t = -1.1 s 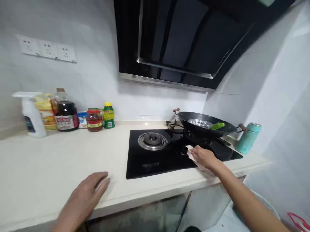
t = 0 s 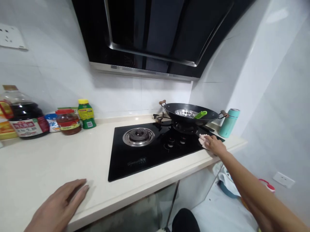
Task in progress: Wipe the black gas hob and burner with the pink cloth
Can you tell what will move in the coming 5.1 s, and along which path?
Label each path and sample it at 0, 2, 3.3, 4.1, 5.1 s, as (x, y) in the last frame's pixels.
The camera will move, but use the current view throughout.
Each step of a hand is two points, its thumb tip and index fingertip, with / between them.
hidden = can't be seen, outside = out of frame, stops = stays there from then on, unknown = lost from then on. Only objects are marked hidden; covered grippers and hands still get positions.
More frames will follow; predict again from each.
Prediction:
pink cloth with purple stripe: hidden (157, 149) (144, 168) hidden (121, 198)
left hand: (86, 188)/(85, 184) (81, 193)/(85, 185) (81, 190)/(84, 185) (81, 191)/(86, 186) (120, 216)/(118, 183)

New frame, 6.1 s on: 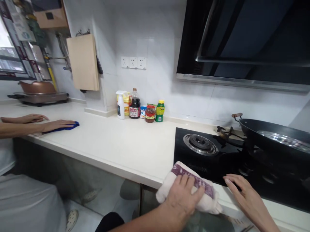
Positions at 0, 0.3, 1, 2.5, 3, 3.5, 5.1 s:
pink cloth with purple stripe: (188, 189) (154, 177) (108, 165) (162, 131) (169, 134) (167, 149) (164, 147)
left hand: (199, 208)/(203, 186) (158, 194)/(163, 175) (113, 168)/(114, 150) (169, 128)/(165, 124) (177, 131)/(175, 128) (178, 147)/(175, 140) (170, 143)/(170, 139)

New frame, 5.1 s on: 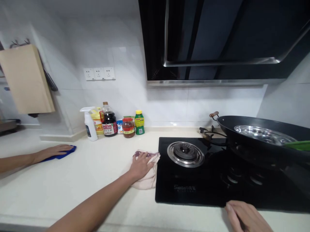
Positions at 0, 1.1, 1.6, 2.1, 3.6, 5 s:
pink cloth with purple stripe: (146, 169) (162, 149) (178, 135) (202, 140) (169, 160) (201, 211)
left hand: (153, 162)/(153, 157) (169, 143)/(167, 140) (186, 137)/(183, 133) (218, 150)/(212, 144) (182, 150)/(173, 148) outside/(214, 187)

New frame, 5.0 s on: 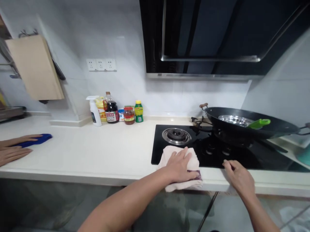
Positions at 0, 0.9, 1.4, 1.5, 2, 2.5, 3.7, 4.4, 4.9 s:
pink cloth with purple stripe: (181, 168) (101, 174) (60, 174) (59, 173) (98, 173) (148, 176) (144, 178) (190, 178) (245, 182)
left hand: (201, 177)/(193, 155) (108, 170)/(111, 160) (60, 182)/(71, 165) (58, 182)/(68, 166) (98, 183)/(104, 168) (148, 186)/(154, 171) (120, 158)/(120, 154) stops
right hand: (225, 162)/(224, 167) (225, 163)/(224, 167) (225, 165)/(225, 168) (225, 164)/(225, 168) (225, 163)/(224, 167) (225, 163)/(223, 168) (133, 186)/(133, 174) (192, 192)/(184, 178) (248, 190)/(241, 174)

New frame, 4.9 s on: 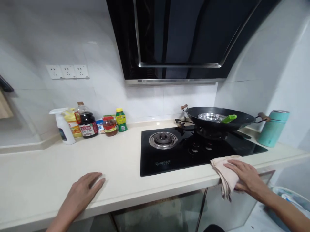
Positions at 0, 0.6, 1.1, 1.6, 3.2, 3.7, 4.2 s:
pink cloth with purple stripe: (228, 173) (181, 177) (150, 179) (152, 180) (168, 131) (176, 135) (173, 149)
right hand: (231, 179)/(224, 166) (172, 174)/(171, 162) (142, 179)/(140, 166) (145, 186)/(141, 166) (165, 131)/(166, 129) (170, 137)/(172, 134) (164, 150)/(171, 142)

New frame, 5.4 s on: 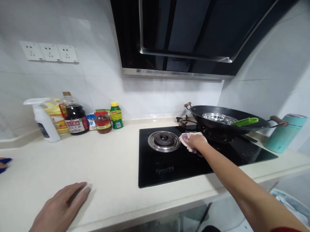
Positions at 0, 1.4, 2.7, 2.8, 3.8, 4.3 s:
pink cloth with purple stripe: hidden (213, 167) (235, 174) (222, 174) (139, 203) (141, 198)
left hand: (88, 189)/(86, 187) (87, 190)/(87, 187) (87, 190)/(86, 187) (88, 191)/(87, 188) (101, 194)/(103, 181) (161, 225)/(155, 185)

